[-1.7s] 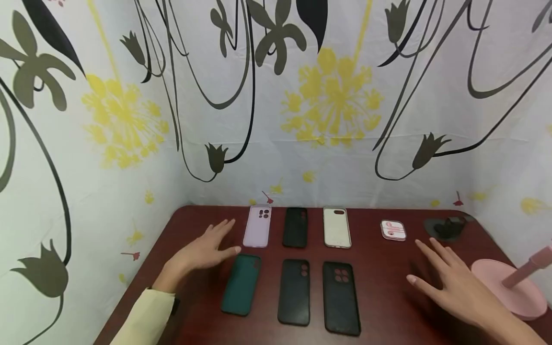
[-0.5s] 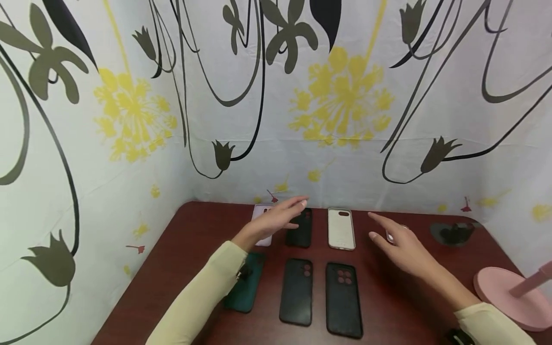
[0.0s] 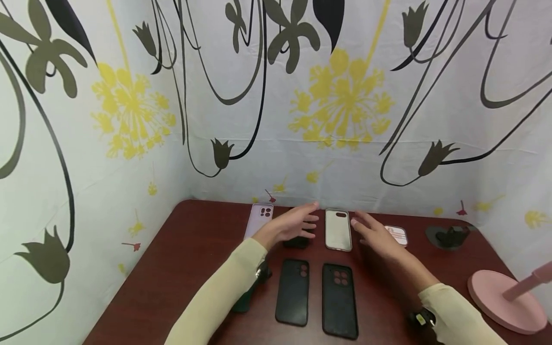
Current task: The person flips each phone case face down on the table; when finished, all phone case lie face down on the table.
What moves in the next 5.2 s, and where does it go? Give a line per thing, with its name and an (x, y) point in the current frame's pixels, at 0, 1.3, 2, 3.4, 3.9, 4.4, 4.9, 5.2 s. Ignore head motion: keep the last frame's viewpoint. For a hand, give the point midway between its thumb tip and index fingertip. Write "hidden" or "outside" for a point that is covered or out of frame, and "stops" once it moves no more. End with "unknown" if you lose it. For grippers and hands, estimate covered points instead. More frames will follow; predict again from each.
left hand: (323, 205) (336, 207) (337, 208) (340, 210) (342, 214) (348, 215) stops

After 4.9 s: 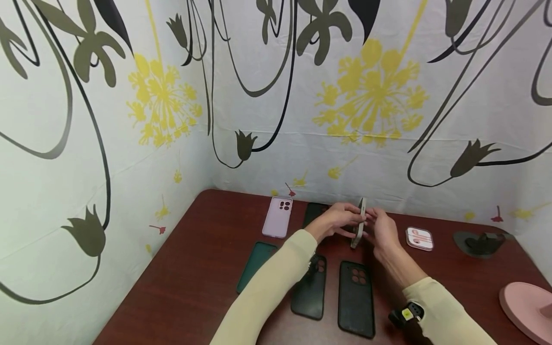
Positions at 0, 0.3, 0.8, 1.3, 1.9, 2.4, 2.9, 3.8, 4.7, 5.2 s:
left hand: (371, 217) (369, 215) (361, 210) (358, 210) (353, 212) (350, 212) (350, 213) (350, 216) (345, 226) (347, 225)
right hand: (376, 209) (376, 210) (374, 214) (371, 214) (370, 214) (369, 220) (371, 222) stops

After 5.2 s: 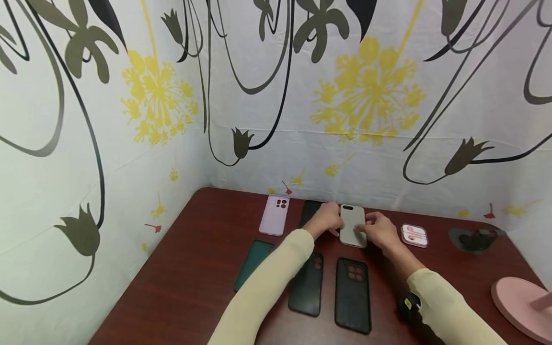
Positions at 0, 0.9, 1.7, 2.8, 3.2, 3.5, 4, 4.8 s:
left hand: (344, 223) (325, 195) (310, 202) (307, 204) (310, 205) (315, 208) stops
right hand: (368, 222) (344, 207) (333, 206) (335, 207) (335, 206) (334, 205) (336, 204) (334, 201)

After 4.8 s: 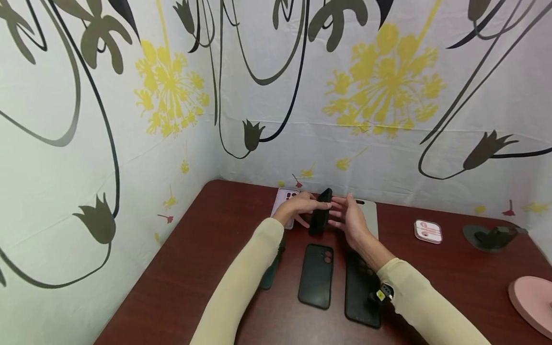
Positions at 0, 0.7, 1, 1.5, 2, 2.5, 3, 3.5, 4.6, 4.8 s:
left hand: (328, 203) (327, 199) (322, 196) (318, 196) (315, 196) (315, 200) (319, 200) (317, 201) (318, 204) (312, 197)
right hand: (346, 195) (342, 197) (336, 200) (334, 201) (332, 205) (336, 208) (339, 209) (340, 209) (337, 210) (336, 205)

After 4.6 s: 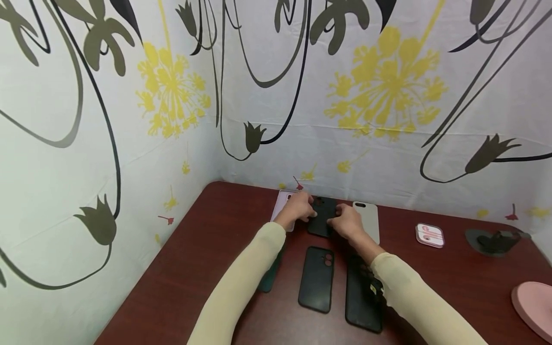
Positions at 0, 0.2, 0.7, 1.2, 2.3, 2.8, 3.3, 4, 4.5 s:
left hand: (319, 207) (313, 200) (295, 191) (282, 195) (287, 195) stops
right hand: (338, 212) (337, 208) (312, 202) (302, 196) (301, 198) (303, 199) (305, 197) (303, 193) (299, 193)

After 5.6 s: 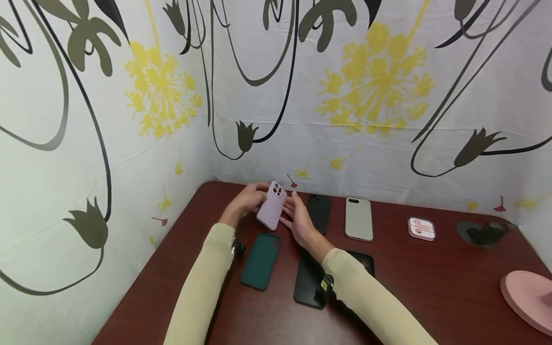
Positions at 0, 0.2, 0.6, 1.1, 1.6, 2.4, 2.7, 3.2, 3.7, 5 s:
left hand: (274, 191) (272, 191) (271, 191) (272, 191) (272, 195) (272, 197) (273, 200) (273, 201) (273, 201) (261, 233)
right hand: (295, 195) (295, 196) (292, 201) (290, 202) (292, 202) (293, 206) (293, 207) (293, 208) (289, 208) (282, 249)

